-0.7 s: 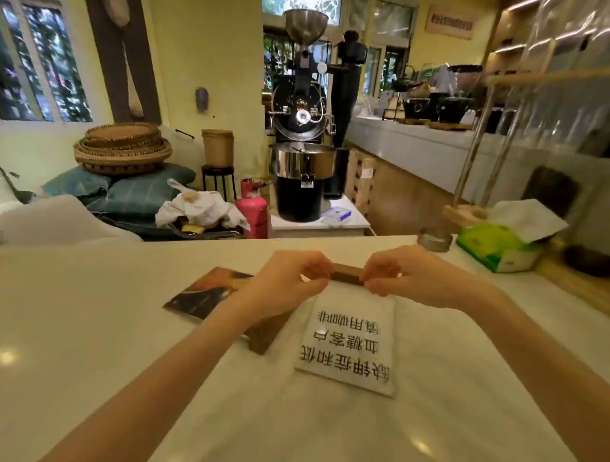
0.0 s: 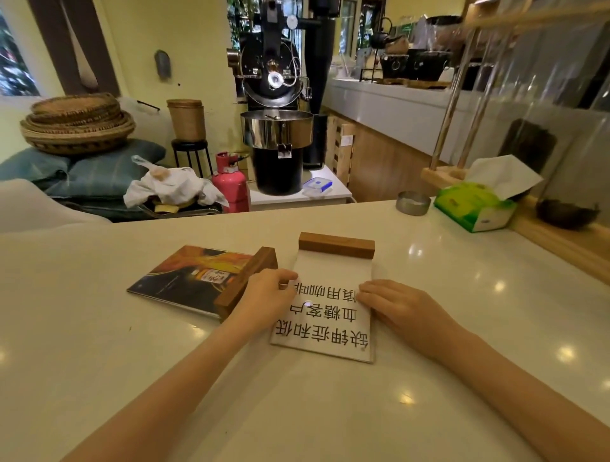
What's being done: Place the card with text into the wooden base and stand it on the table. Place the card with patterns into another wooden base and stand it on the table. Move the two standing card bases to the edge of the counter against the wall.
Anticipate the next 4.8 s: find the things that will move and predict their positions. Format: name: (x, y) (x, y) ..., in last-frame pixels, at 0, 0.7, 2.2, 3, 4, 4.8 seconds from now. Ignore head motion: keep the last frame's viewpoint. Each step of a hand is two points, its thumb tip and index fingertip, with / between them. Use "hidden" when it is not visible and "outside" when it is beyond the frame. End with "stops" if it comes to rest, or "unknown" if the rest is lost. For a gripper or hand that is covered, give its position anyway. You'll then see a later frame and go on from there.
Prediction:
white text sign with wooden base: (327, 297) (351, 231) (354, 224) (354, 224) (353, 228) (348, 228)
illustrated sign with wooden base: (205, 280) (205, 280) (204, 279) (199, 241) (228, 246) (231, 248)
left hand: (294, 280)/(298, 266) (315, 233)/(316, 229) (187, 306)/(188, 323) (193, 274)/(184, 268) (223, 291)/(207, 265) (226, 291)/(231, 280)
right hand: (377, 316)/(361, 298) (390, 231)/(386, 220) (232, 245)/(235, 245) (232, 224)/(225, 220) (329, 287)/(325, 290) (373, 251)/(378, 244)

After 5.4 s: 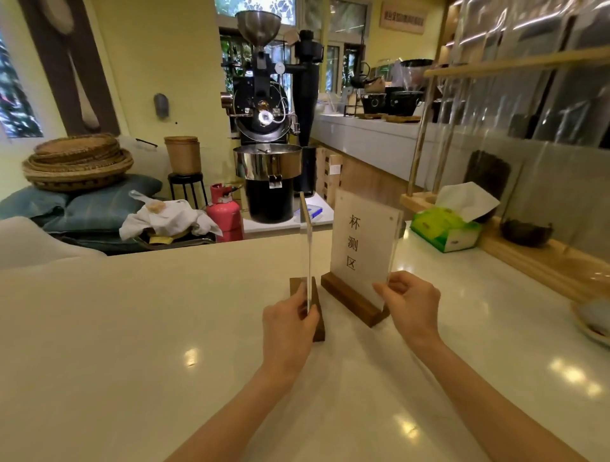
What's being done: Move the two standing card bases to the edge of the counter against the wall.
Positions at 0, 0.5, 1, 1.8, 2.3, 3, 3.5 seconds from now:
white text sign with wooden base: (362, 255) (467, 251) (529, 236) (559, 235) (578, 219) stops
illustrated sign with wooden base: (308, 267) (416, 246) (485, 232) (512, 232) (510, 234) (518, 239) (518, 239)
left hand: (317, 300)/(321, 285) (429, 279)/(423, 262) (504, 263)/(492, 251) (538, 263)/(517, 246) (521, 294)/(501, 270) (525, 296)/(506, 278) (524, 296)/(505, 279)
right hand: (374, 282)/(379, 276) (477, 280)/(483, 281) (533, 263)/(543, 263) (556, 266)/(561, 258) (540, 240)/(537, 235) (552, 245)/(550, 241) (553, 245)/(551, 242)

